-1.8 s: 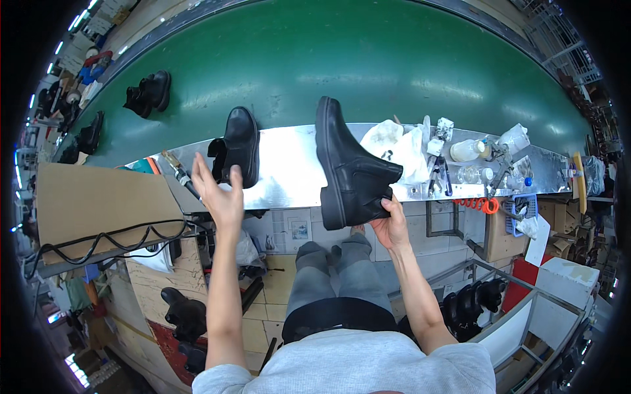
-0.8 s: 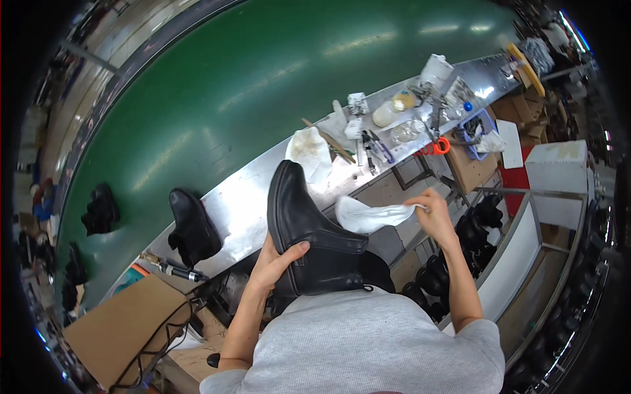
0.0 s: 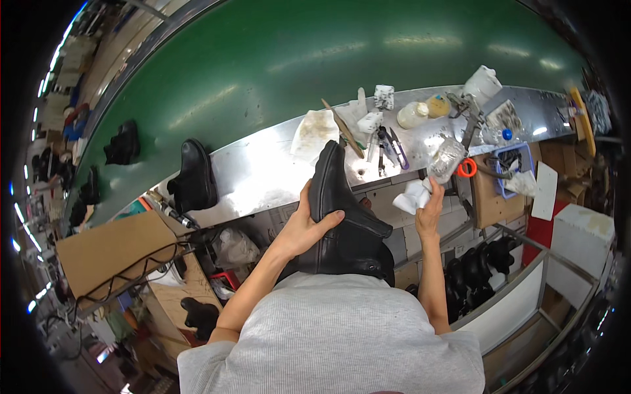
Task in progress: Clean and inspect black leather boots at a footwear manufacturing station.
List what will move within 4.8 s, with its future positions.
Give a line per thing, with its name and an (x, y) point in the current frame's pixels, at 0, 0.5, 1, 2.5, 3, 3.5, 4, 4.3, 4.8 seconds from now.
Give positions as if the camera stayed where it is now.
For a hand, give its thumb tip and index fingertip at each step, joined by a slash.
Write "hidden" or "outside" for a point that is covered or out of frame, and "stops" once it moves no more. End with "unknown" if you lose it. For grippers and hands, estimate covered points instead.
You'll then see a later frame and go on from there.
black leather boot: (343, 222) (341, 218) (323, 211) (316, 216) stops
white wiping cloth: (412, 197) (424, 187) (343, 222) (337, 228) (337, 229) (339, 233) (336, 222) stops
clear plastic bottle with white cap: (446, 161) (435, 132) stops
left hand: (340, 212)/(306, 181) (333, 216)/(306, 183) (324, 220)/(300, 185) (320, 226)/(296, 195) stops
right hand: (427, 204)/(431, 177) (426, 174)/(412, 146) (316, 210)/(324, 204) (315, 210)/(322, 204) (315, 212)/(321, 206) (315, 217)/(321, 212) (316, 201)/(322, 199) (314, 211)/(318, 206) (320, 207)/(323, 201)

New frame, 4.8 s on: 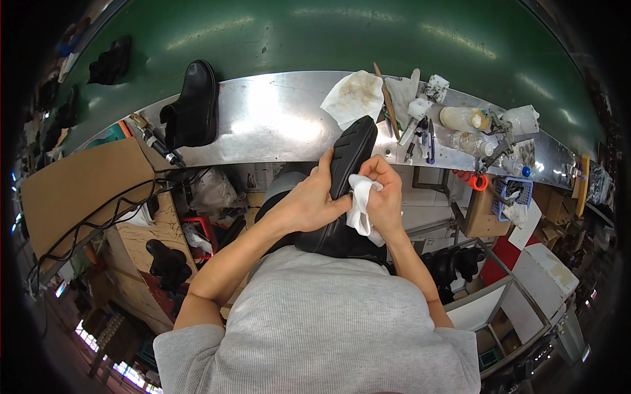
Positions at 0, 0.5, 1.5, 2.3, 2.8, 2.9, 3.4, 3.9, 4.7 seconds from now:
black leather boot: (343, 190) (341, 191) (340, 192) (353, 196) (356, 202) (358, 200) (354, 204) (342, 199) (337, 199)
white wiping cloth: (361, 205) (360, 210) (360, 207) (378, 187) (440, 176) (429, 185) (432, 203) (363, 204) (359, 219)
clear plastic bottle with white cap: (471, 143) (471, 143) (471, 143) (471, 143) (470, 143) (470, 156) (464, 151) stops
left hand: (349, 204)/(323, 153) (348, 204)/(321, 152) (346, 205)/(321, 155) (352, 204)/(334, 154) (353, 190)/(324, 146) (357, 186)/(332, 137) (350, 195)/(334, 148) (345, 206)/(330, 152) (343, 211)/(330, 157)
right hand: (357, 183)/(364, 179) (356, 191)/(358, 184) (353, 183)/(358, 181) (388, 160)/(388, 155) (470, 158)/(473, 149) (453, 178)/(464, 166) (434, 187)/(435, 156) (356, 183)/(363, 181) (353, 196)/(359, 188)

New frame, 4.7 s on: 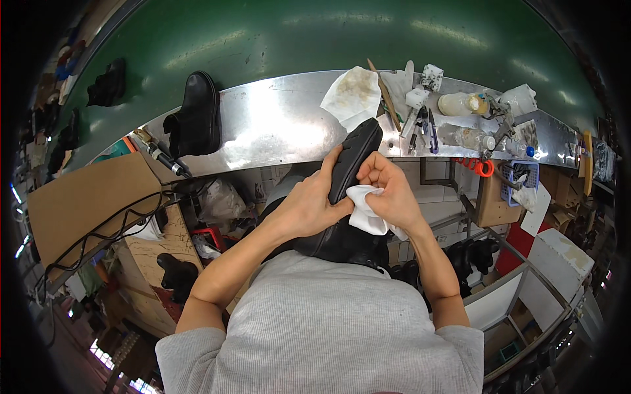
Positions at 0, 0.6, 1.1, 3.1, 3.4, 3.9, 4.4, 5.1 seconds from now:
right hand: (359, 188)/(364, 179) (359, 186)/(365, 182) (360, 180)/(365, 179) (360, 178)/(364, 179) (359, 179)/(363, 180) (358, 176)/(363, 178) (362, 176)/(365, 177) (362, 180)/(367, 182)

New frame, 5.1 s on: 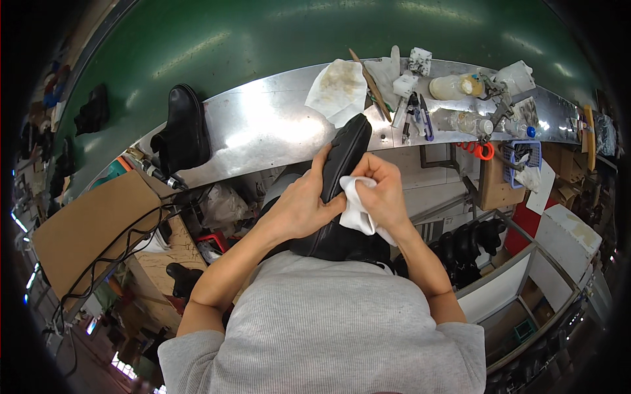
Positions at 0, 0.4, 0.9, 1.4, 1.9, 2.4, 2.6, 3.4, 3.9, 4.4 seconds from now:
black leather boot: (335, 191) (348, 195) (351, 193) (353, 198) (338, 189) (338, 189) (339, 189) (337, 189) stops
white wiping cloth: (357, 207) (446, 167) (431, 169) (463, 173) (367, 205) (365, 212) (364, 204) (364, 194) (363, 197) (357, 209)
left hand: (345, 201)/(324, 150) (341, 192)/(317, 146) (349, 182)/(336, 142) (352, 185)/(336, 136) (347, 195)/(334, 141) (353, 199)/(339, 139) (351, 196)/(335, 138) (347, 194)/(335, 141) (345, 194)/(333, 146) (343, 194)/(335, 141)
right hand: (352, 182)/(357, 183) (490, 142)/(491, 134) (462, 145)/(466, 133) (474, 140)/(479, 121) (351, 183)/(356, 166) (352, 188)/(356, 179) (355, 177)/(359, 176) (356, 164)/(362, 166) (355, 168)/(361, 170) (348, 182)/(355, 182)

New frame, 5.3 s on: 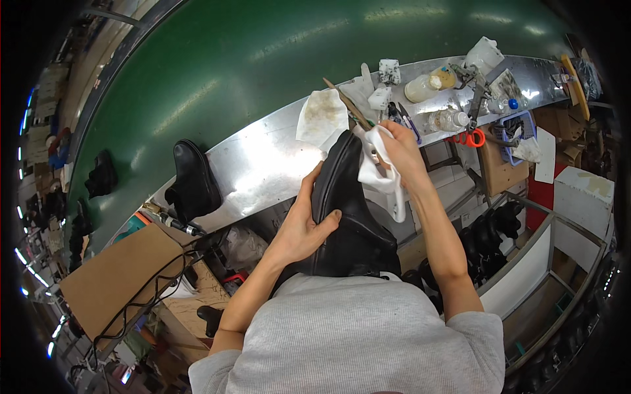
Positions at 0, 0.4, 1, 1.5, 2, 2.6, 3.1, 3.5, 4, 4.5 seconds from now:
black leather boot: (347, 217) (342, 206) (350, 216) (338, 204) (345, 201) (339, 195) (341, 196) (339, 199) (336, 201) (334, 201)
white wiping cloth: (378, 169) (374, 198) (388, 186) (422, 183) (410, 173) (372, 199) (376, 215) (362, 210) (360, 217) (358, 216)
left hand: (338, 214)/(321, 166) (339, 220)/(321, 169) (341, 220)/(323, 169) (329, 198)/(311, 155) (336, 196)/(320, 156) (346, 197)/(323, 155) (349, 199)/(328, 155) (344, 202)/(325, 159) stops
right hand: (372, 132)/(369, 134) (358, 162)/(355, 137) (364, 128)/(354, 135) (448, 158)/(444, 148) (432, 167)/(433, 143) (368, 180)/(360, 171) (370, 195)/(367, 189) (348, 180)/(350, 178) (349, 183)/(352, 180) (345, 189)/(347, 186)

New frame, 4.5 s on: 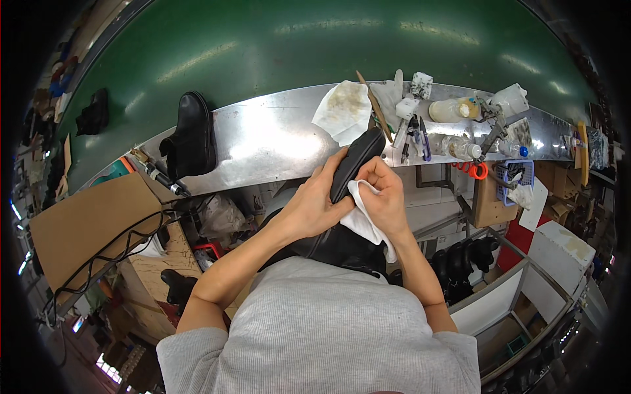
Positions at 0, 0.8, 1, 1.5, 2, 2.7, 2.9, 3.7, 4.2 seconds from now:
black leather boot: (343, 195) (344, 195) (343, 196) (343, 194) (344, 193) (342, 192) (341, 194) (340, 183) (333, 181)
right hand: (357, 185)/(361, 184) (360, 181)/(364, 178) (357, 187)/(361, 185) (357, 181)/(361, 181) (364, 176)/(366, 174) (361, 172)/(363, 170) (356, 187)/(358, 185) (360, 175)/(364, 170) (351, 171)/(355, 171)

